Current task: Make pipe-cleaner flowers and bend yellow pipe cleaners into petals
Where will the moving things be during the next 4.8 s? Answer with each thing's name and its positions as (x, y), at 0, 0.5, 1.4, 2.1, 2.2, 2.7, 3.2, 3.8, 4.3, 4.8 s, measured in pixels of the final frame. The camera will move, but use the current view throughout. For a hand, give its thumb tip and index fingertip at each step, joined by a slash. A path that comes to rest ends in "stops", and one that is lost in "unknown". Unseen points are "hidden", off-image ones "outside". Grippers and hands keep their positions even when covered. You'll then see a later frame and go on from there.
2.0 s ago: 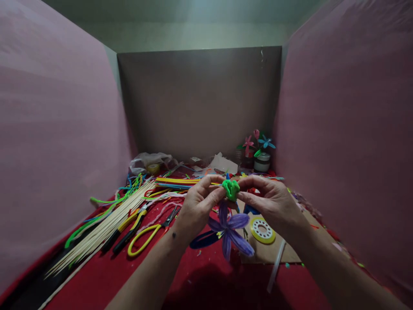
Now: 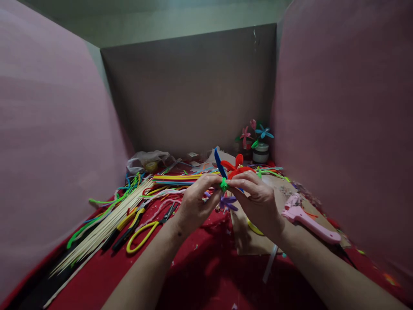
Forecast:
left hand: (222, 193)/(227, 185) (220, 195)/(227, 189) stops
right hand: (231, 187)/(223, 185) (230, 189)/(221, 189) (229, 193)/(221, 193) (231, 193)/(224, 196) stops

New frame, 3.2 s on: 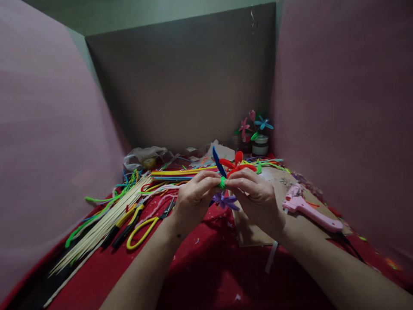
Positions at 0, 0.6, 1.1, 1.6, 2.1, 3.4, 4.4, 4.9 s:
multicolored pipe-cleaner flower bouquet: (225, 182) (225, 182) (223, 182) (224, 184) (224, 184) (223, 184) (207, 179) (215, 167)
left hand: (220, 189)/(225, 186) (219, 187)/(225, 184) (220, 187)/(225, 184) (221, 187)/(226, 183) (221, 189)/(226, 185) (220, 190)/(224, 177) (197, 175)/(196, 164) (174, 160)/(167, 151)
right hand: (231, 185)/(222, 189) (233, 186)/(222, 188) (231, 185)/(224, 187) (230, 185)/(224, 188) (231, 185)/(225, 189) (230, 184)/(225, 189) (225, 193)/(221, 194) (226, 191)/(223, 193)

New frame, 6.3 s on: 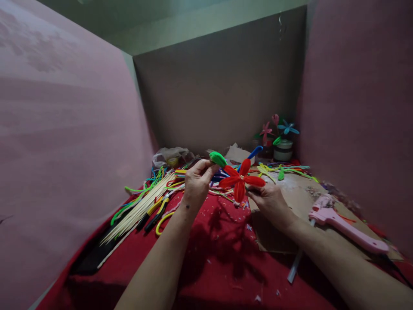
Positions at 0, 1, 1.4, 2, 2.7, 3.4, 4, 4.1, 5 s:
multicolored pipe-cleaner flower bouquet: (234, 175) (248, 159) (248, 160) (236, 167) (243, 171) (242, 168) stops
left hand: (220, 167)/(219, 171) (205, 163)/(203, 170) (234, 180)/(231, 177) (243, 183)/(246, 188) (250, 185)/(248, 189) (250, 182)/(250, 184) (252, 185)/(248, 187) stops
right hand: (247, 192)/(241, 190) (247, 186)/(252, 192) (247, 188)/(247, 189) (249, 181)/(252, 178) (251, 181)/(252, 181) (251, 182)/(253, 177) (251, 182)/(255, 184) (251, 183)/(253, 185) (252, 177)/(254, 183)

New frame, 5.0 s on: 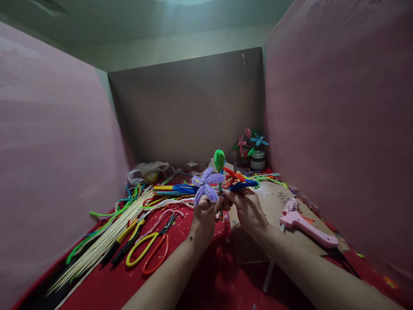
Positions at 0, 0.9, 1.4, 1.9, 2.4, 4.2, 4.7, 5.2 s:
multicolored pipe-cleaner flower bouquet: (218, 182) (218, 186) (214, 180) (215, 181) (215, 177) (232, 191) (234, 194) (231, 196)
left hand: (225, 198)/(224, 202) (225, 201)/(222, 209) (225, 197)/(222, 197) (223, 197)/(219, 199) (223, 197)/(222, 200) (231, 209)/(226, 215) (231, 211)/(226, 215) (229, 215)/(225, 216)
right hand: (226, 191)/(228, 196) (224, 193)/(227, 195) (226, 192)/(229, 194) (225, 191)/(227, 191) (228, 190)/(229, 186) (235, 186)/(226, 183) unknown

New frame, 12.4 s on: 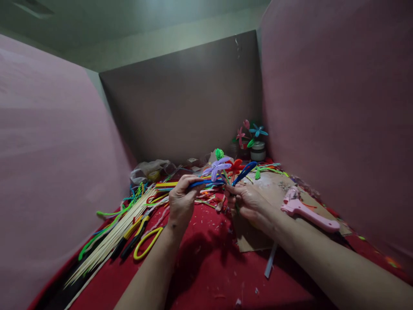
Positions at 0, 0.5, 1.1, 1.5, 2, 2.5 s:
multicolored pipe-cleaner flower bouquet: (224, 172) (233, 167) (221, 175) (225, 173) (233, 166) (227, 170)
left hand: (205, 186)/(203, 182) (212, 193)/(214, 185) (221, 190)/(222, 199) (218, 201)/(220, 204) (223, 213)/(226, 215) (234, 198)/(231, 207)
right hand: (225, 186)/(229, 189) (231, 181)/(236, 184) (226, 189)/(229, 191) (227, 187)/(230, 190) (231, 179)/(233, 180) (224, 185)/(221, 190)

